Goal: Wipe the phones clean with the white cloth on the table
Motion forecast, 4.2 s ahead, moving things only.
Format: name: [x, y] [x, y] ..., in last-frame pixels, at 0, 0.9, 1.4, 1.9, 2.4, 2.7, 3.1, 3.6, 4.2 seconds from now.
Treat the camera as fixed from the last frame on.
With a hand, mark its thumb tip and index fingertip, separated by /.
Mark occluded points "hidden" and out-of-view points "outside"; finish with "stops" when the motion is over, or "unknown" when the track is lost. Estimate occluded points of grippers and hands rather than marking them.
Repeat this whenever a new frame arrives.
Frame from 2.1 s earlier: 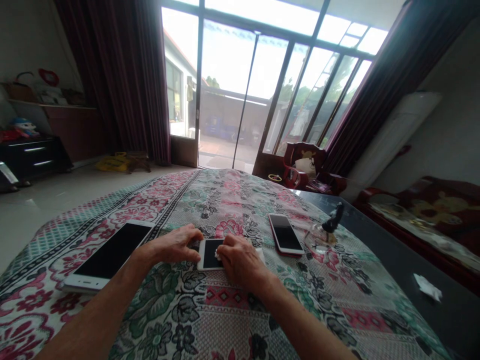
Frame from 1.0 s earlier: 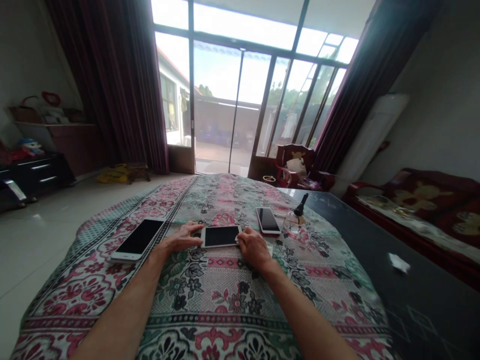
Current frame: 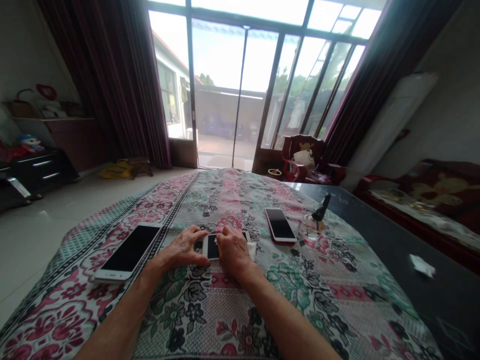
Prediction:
small white cloth: [217, 240] [248, 237] [247, 239] [246, 234] [247, 256] [243, 237] [242, 249] [242, 244] [237, 252]
right hand: [218, 241]/[218, 245] [250, 239]/[248, 242] [248, 238]/[248, 243] [247, 232]/[247, 238] [251, 256]/[250, 260] [245, 237]/[246, 242] [245, 251]/[244, 254] [246, 245]/[247, 250] [241, 251]/[241, 256]

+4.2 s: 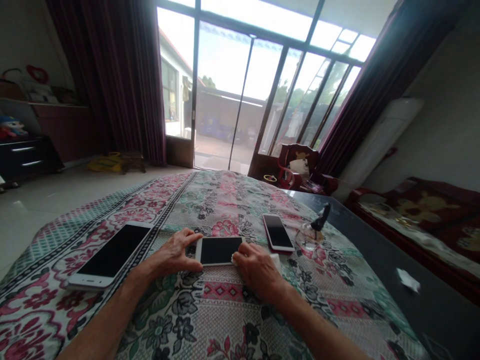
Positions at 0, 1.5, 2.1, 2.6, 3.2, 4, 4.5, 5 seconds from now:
small white cloth: [233, 259] [221, 242] [218, 242] [207, 256] [203, 252] [203, 244] [210, 255] [238, 244]
right hand: [237, 258]/[237, 264] [223, 241]/[224, 247] [220, 241]/[220, 247] [210, 257]/[212, 264] [206, 254]/[207, 261] [204, 247]/[206, 255] [215, 254]/[217, 263] [242, 245]/[237, 246]

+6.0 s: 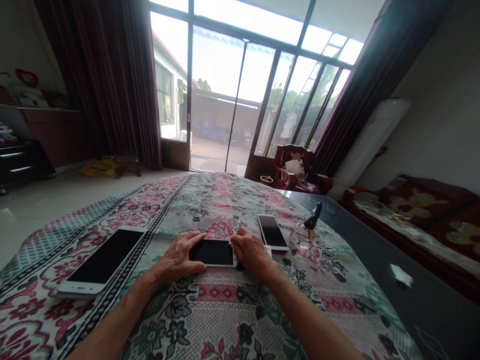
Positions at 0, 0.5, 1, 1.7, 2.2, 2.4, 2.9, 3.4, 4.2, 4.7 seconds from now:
small white cloth: [231, 242] [229, 248] [230, 250] [229, 255] [230, 246] [224, 242] [208, 252] [208, 265] [226, 261] [222, 260]
left hand: [203, 265]/[204, 234] [203, 265]/[204, 235] [203, 265]/[204, 235] [203, 265]/[205, 235] [195, 266]/[196, 236] [196, 266]/[196, 237] [190, 268]/[196, 238] [191, 267]/[194, 237] [207, 270]/[212, 237] [206, 270]/[213, 237]
right hand: [233, 242]/[233, 248] [233, 251]/[232, 257] [233, 250]/[232, 256] [232, 255]/[230, 261] [232, 245]/[233, 251] [226, 242]/[226, 248] [210, 252]/[211, 257] [212, 264]/[211, 269] [233, 260]/[228, 265] [228, 259]/[228, 266]

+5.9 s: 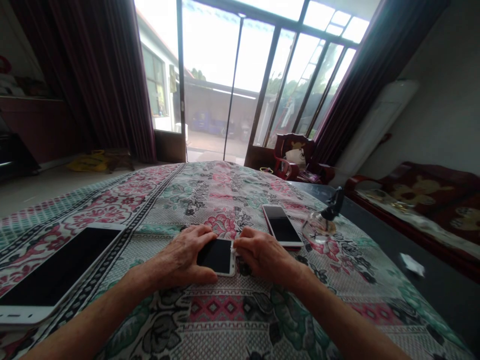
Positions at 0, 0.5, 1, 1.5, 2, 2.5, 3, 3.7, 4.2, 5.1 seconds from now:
small white cloth: [234, 247] [234, 262] [235, 258] [245, 240] [235, 247] [236, 255] [234, 260] [236, 254] [235, 252] [234, 255]
right hand: [240, 250]/[242, 260] [240, 260]/[243, 269] [240, 258]/[243, 267] [249, 243]/[249, 251] [239, 246]/[242, 253] [240, 255]/[244, 261] [239, 260]/[243, 269] [240, 257]/[243, 265] [239, 254]/[242, 262] [239, 258]/[241, 265]

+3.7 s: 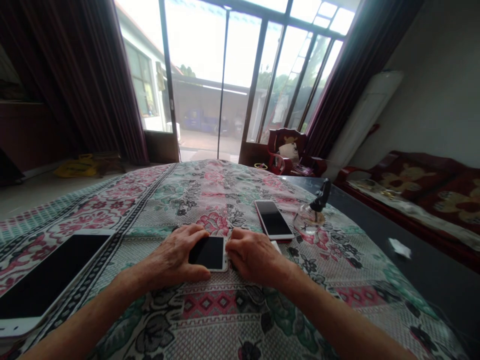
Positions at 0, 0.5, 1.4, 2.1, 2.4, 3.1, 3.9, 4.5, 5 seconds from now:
right hand: [231, 253]/[235, 261] [230, 250]/[234, 258] [230, 254]/[233, 261] [237, 244]/[238, 252] [231, 250]/[235, 258] [230, 256]/[235, 264] stops

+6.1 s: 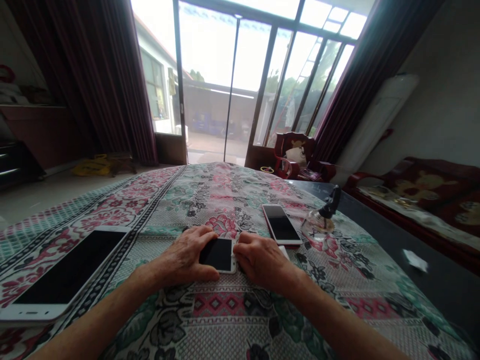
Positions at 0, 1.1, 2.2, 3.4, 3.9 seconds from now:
white smartphone: [208, 254] [207, 254] [195, 254] [199, 240] [204, 244]
small white cloth: [235, 254] [237, 250] [240, 244] [237, 227] [233, 233]
left hand: [215, 276]/[218, 240] [212, 276]/[221, 236] [196, 269]/[214, 239] [203, 251]/[214, 225] [208, 256]/[220, 224]
right hand: [239, 254]/[242, 263] [242, 254]/[245, 262] [244, 249]/[248, 255] [241, 229]/[236, 227] [235, 235]/[230, 235]

